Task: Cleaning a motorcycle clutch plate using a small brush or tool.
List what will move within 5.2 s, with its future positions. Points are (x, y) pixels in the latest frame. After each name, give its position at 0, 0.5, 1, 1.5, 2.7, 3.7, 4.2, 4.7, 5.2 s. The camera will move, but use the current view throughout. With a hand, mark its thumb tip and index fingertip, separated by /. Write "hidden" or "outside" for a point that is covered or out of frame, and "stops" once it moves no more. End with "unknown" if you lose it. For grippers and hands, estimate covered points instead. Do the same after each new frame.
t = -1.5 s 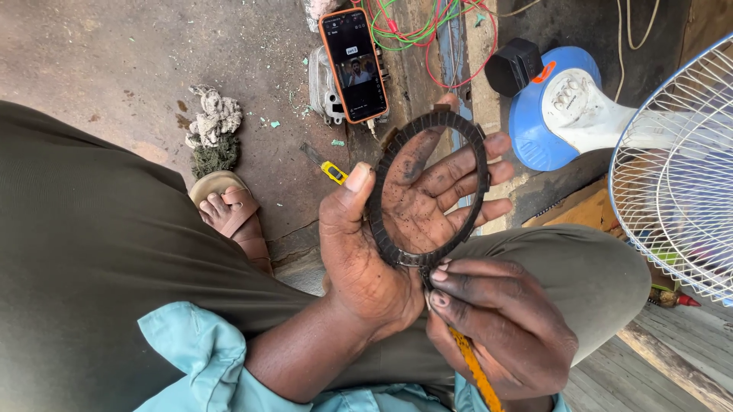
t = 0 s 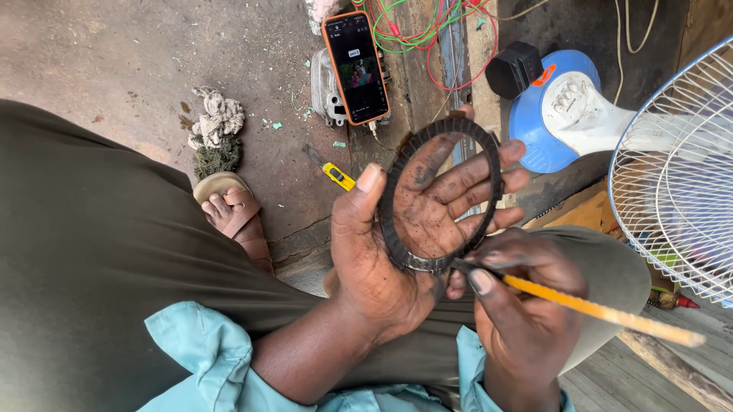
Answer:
black ring-shaped clutch plate: (440, 195) (450, 188) (482, 207) (479, 198) (435, 182) (426, 185) (429, 186) (443, 199) (441, 194)
orange hacksaw blade: (578, 304) (584, 289) (607, 276) (616, 294) (524, 352) (482, 361) (482, 361) (495, 368) (491, 370)
left hand: (367, 164)/(475, 126) (374, 167)/(481, 117) (422, 185)/(510, 124) (425, 172)/(481, 100) (376, 167)/(467, 84) (351, 139)/(453, 95) (353, 139)/(457, 92) (377, 151)/(480, 115) (377, 146)/(478, 109)
right hand: (479, 275)/(492, 264) (469, 269)/(478, 247) (486, 255)/(501, 238) (519, 264)/(535, 255) (472, 275)/(484, 271) (444, 299)/(458, 286) (440, 285)/(455, 285) (443, 296)/(467, 296) (434, 312)/(463, 301)

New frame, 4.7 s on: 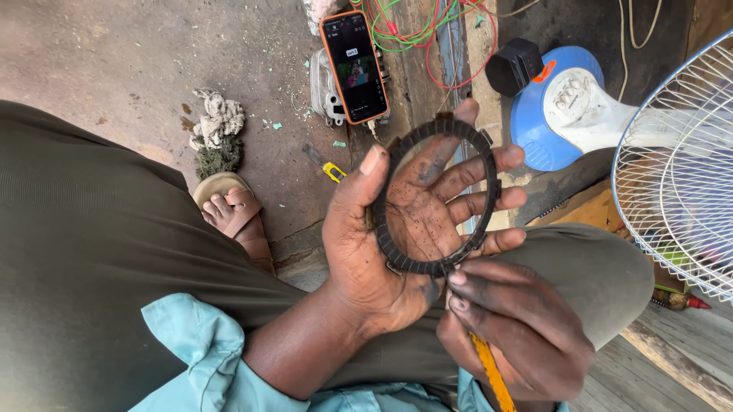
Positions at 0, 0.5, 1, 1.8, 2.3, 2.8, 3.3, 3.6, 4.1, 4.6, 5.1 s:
orange hacksaw blade: (489, 366) (485, 368) (474, 363) (483, 366) (481, 356) (626, 236) (581, 214) (567, 211) (573, 218) (571, 218) (553, 209)
left hand: (368, 147)/(474, 111) (365, 142)/(472, 105) (359, 142)/(469, 114) (366, 148)/(475, 106) (371, 149)/(469, 114) (379, 147)/(475, 108) (374, 157)/(462, 109) (373, 159)/(465, 116) (368, 158)/(463, 116) (373, 154)/(466, 115) (372, 150)/(457, 114)
right hand: (438, 293)/(461, 294) (429, 309)/(458, 299) (426, 295)/(448, 287) (429, 302)/(454, 294) (438, 279)/(457, 280) (509, 266)/(504, 252) (497, 242)/(496, 221) (492, 245)/(486, 237) (484, 243)/(485, 224) (489, 242)/(485, 232) (469, 245)/(468, 226)

